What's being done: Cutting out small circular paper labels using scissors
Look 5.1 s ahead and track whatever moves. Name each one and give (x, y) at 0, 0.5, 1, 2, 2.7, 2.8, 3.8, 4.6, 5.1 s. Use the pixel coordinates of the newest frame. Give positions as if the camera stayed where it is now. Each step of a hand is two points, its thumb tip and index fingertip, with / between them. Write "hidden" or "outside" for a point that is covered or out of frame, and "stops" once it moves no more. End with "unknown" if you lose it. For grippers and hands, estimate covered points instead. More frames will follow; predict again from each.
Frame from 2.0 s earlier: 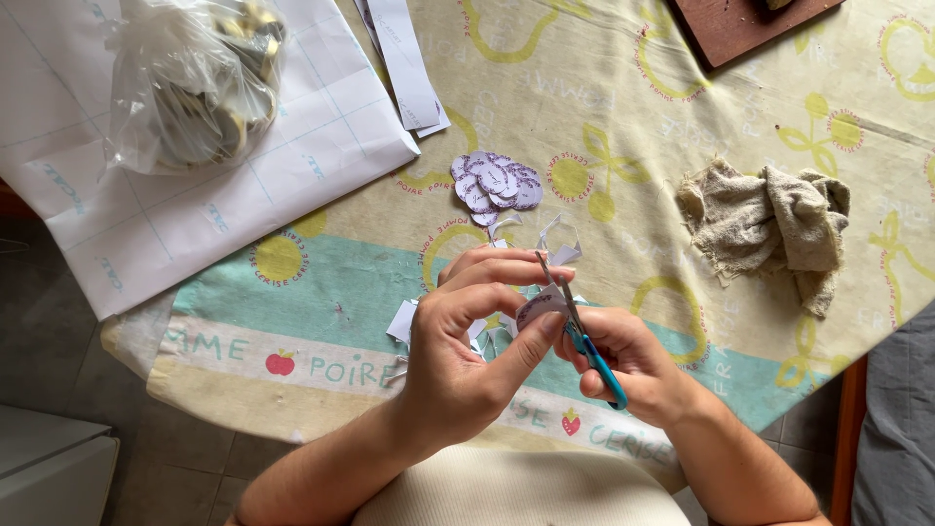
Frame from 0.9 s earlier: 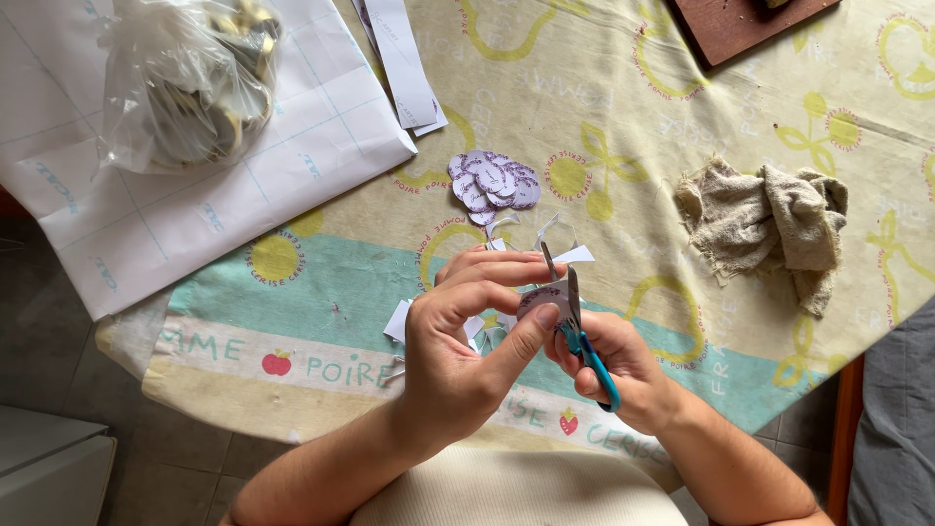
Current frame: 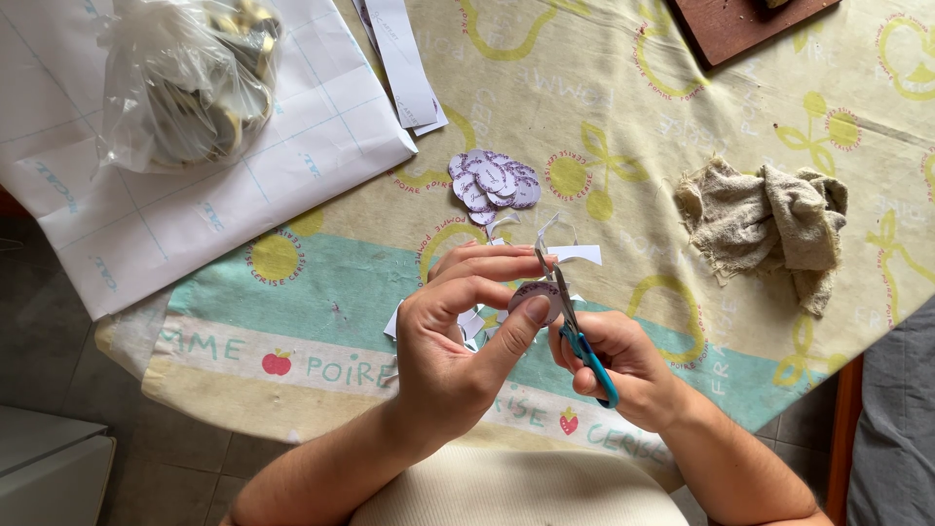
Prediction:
teal-handled scissors: (573, 324) (570, 325) (577, 331) (580, 337) (578, 338) (580, 338) (577, 336) (572, 336) (624, 334)
round purple-printed paper label: (535, 302) (529, 302) (541, 314) (545, 320) (548, 323) (548, 323) (542, 323) (534, 320) (538, 314)
left hand: (544, 300)/(539, 316) (539, 297)/(531, 315) (555, 311)/(542, 328) (558, 317)/(550, 330) (561, 321)/(557, 336) (560, 321)/(558, 333) (559, 319)/(555, 331) (555, 313)/(539, 327) (558, 311)/(536, 325)
right hand: (581, 378)/(585, 372) (580, 380)/(585, 373) (585, 386)/(584, 377) (590, 391)/(585, 378) (590, 394)/(563, 370) (592, 392)/(580, 377) (589, 392)/(589, 380) (586, 396)/(591, 381) (606, 387)/(602, 380)

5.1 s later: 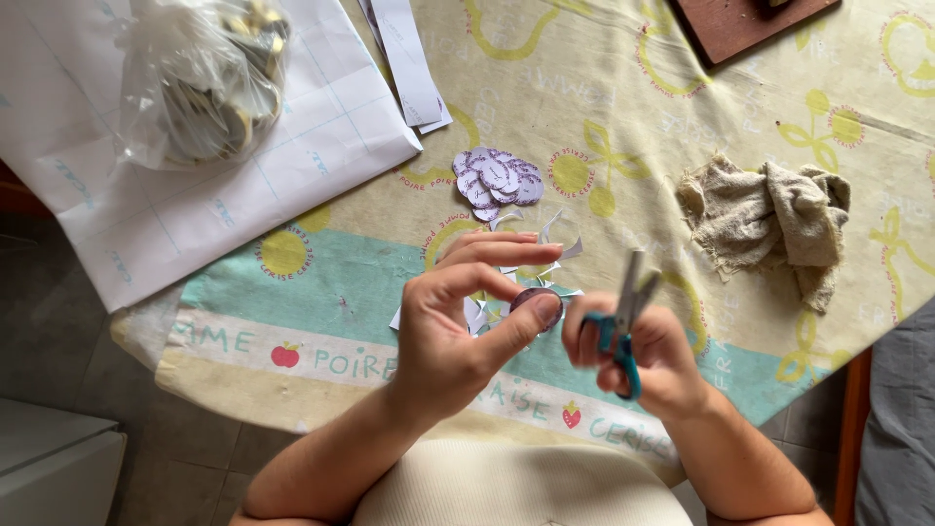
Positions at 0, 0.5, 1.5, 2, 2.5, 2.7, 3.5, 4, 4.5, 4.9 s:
teal-handled scissors: (621, 327) (654, 246) (582, 307) (580, 306) (580, 306) (581, 307) (646, 289) (588, 316) stops
round purple-printed paper label: (536, 307) (592, 280) (561, 277) (559, 278) (559, 277) (559, 279) (562, 272) (555, 273) (566, 284) (561, 281)
left hand: (555, 303)/(534, 317) (569, 219)/(604, 252) (571, 276)/(563, 299) (569, 279)/(563, 300) (566, 281)/(558, 296) (568, 283)/(563, 292) (574, 285)/(582, 263) (571, 282)/(560, 295) (579, 291)/(569, 293) (570, 286)/(565, 294)
right hand: (602, 378)/(600, 373) (613, 287)/(621, 305) (576, 354)/(554, 338) (575, 355)/(556, 342) (575, 355)/(564, 351) (578, 357)/(569, 355) (625, 336)/(590, 343) (583, 365)/(566, 357) (581, 356)/(560, 347) (578, 357)/(558, 344)

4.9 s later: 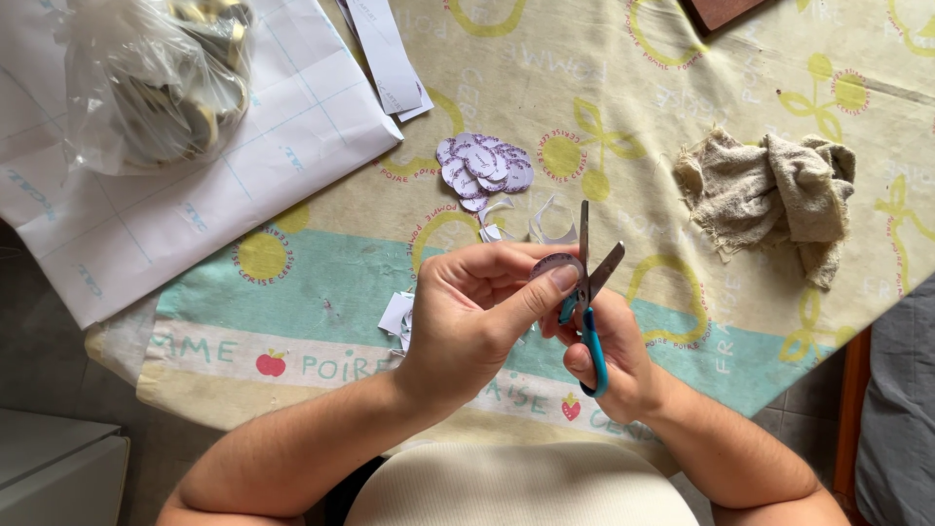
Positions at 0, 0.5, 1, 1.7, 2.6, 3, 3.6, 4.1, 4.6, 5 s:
teal-handled scissors: (584, 300) (584, 299) (579, 296) (579, 296) (586, 305) (590, 310) (596, 316) (668, 319) (610, 310) (588, 315)
round purple-printed paper label: (557, 273) (557, 274) (552, 270) (551, 272) (555, 277) (555, 277) (557, 282) (570, 299) (558, 281) (556, 287)
left hand: (567, 278)/(562, 287) (567, 278)/(562, 305) (560, 273)/(562, 284) (562, 271)/(560, 293) (567, 280)/(560, 307) (570, 286)/(564, 293) (573, 293)/(568, 301) (583, 316)/(574, 296) (573, 299)/(571, 291) (570, 295)/(563, 309)
right hand: (578, 353)/(557, 336) (579, 353)/(561, 337) (570, 347)/(558, 328) (569, 345)/(558, 334) (582, 359)/(573, 346) (586, 360)/(583, 350) (597, 371)/(599, 355) (650, 382)/(626, 375) (607, 371)/(572, 352) (585, 374)/(557, 350)

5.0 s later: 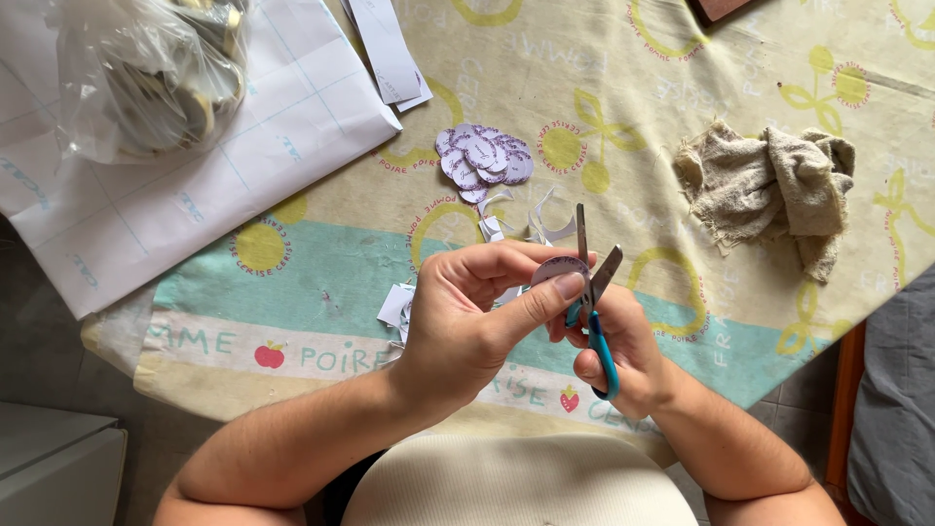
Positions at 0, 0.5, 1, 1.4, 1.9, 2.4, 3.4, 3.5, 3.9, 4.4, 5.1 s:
teal-handled scissors: (590, 305) (683, 288) (670, 202) (638, 207) (640, 213) (547, 344) (640, 245) (671, 234) (642, 286) (663, 289) (657, 287)
round purple-printed paper label: (560, 276) (485, 165) (467, 171) hidden hidden hidden hidden hidden hidden hidden hidden
rectangular paper piece with printed label: hidden hidden hidden hidden hidden (453, 325) (592, 283) (605, 265) (640, 212) (649, 256) (650, 252)
heap of white paper scraps: hidden (446, 338) (446, 338) (446, 345) (486, 341) (518, 298) (523, 309) stops
left hand: (573, 285)/(567, 299) (506, 175)/(480, 145) (483, 183)/(484, 185) (449, 308)/(459, 296) (515, 274)/(535, 253) (435, 360)/(437, 326) (597, 297)/(591, 250) (625, 288)/(614, 277) (644, 212)/(632, 239) (654, 270)/(639, 293) (654, 269)/(636, 296)
right hand: (587, 364)/(558, 341) (645, 338)/(660, 270) (626, 238)/(633, 266) (602, 246)/(608, 267) (603, 255)/(608, 268) (544, 390)/(556, 345) (591, 287)/(604, 288) (621, 271)/(630, 274) (634, 333)/(574, 304) (667, 347)/(589, 298) (661, 344)/(611, 332)

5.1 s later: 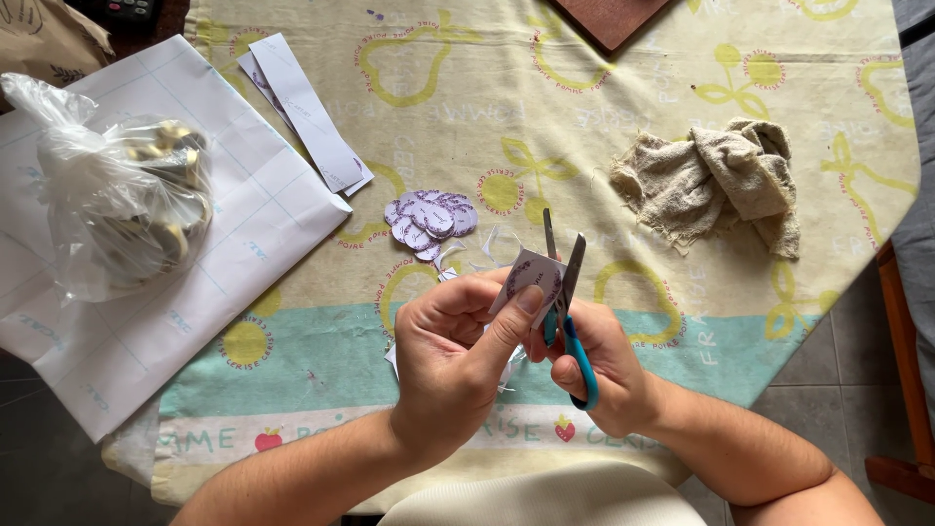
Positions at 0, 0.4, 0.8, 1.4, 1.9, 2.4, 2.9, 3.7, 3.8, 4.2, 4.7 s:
teal-handled scissors: (564, 311) (562, 312) (563, 315) (568, 324) (573, 331) (563, 334) (568, 336) (571, 347) (572, 348) (561, 341) (567, 335)
rectangular paper piece with printed label: (529, 286) (525, 287) (524, 288) (522, 295) (522, 300) (517, 318) (515, 319) (509, 326) (508, 328) (505, 316) (510, 321)
left hand: (535, 301)/(526, 327) (533, 302)/(524, 329) (533, 303)/(519, 332) (530, 313)/(520, 328) (534, 322)/(523, 332) (543, 326)/(534, 356) (545, 326)/(534, 360) (541, 334)/(530, 366) (543, 334)/(535, 369) (523, 320)/(523, 330) (529, 325)/(528, 346)
right hand: (563, 366)/(543, 359) (565, 368)/(550, 364) (568, 371)/(557, 369) (568, 382)/(567, 374) (575, 394)/(571, 379) (566, 404)/(502, 339) (569, 405)/(557, 376) (575, 416)/(574, 384) (576, 417)/(576, 385) (561, 404)/(554, 394) (568, 398)/(557, 369)

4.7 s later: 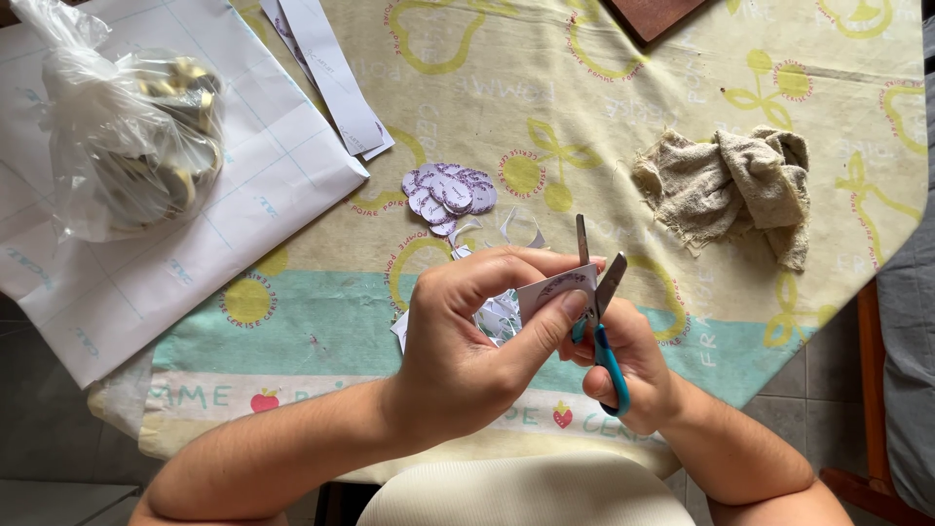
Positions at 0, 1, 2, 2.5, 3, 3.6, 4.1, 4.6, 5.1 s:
teal-handled scissors: (596, 317) (600, 327) (602, 339) (597, 343) (590, 323) (592, 322) (596, 330) (598, 337) (596, 323)
rectangular paper piece with printed label: (557, 294) (563, 304) (558, 317) (547, 319) (550, 278) (551, 286) (551, 290) (554, 297) (556, 281)
left hand: (576, 299)/(572, 321) (584, 310)/(585, 326) (584, 325)/(580, 346) (582, 335)/(562, 352) (571, 285)/(564, 303) (574, 294)/(564, 329) (577, 306)/(578, 309) (583, 318)/(569, 326) (573, 293)/(557, 324)
right hand: (597, 378)/(578, 352) (603, 395)/(538, 337) (606, 409)/(542, 303) (608, 413)/(563, 358) (595, 385)/(576, 376) (590, 384)/(577, 362) (597, 394)/(587, 373) (603, 400)/(588, 371) (605, 383)/(588, 374)

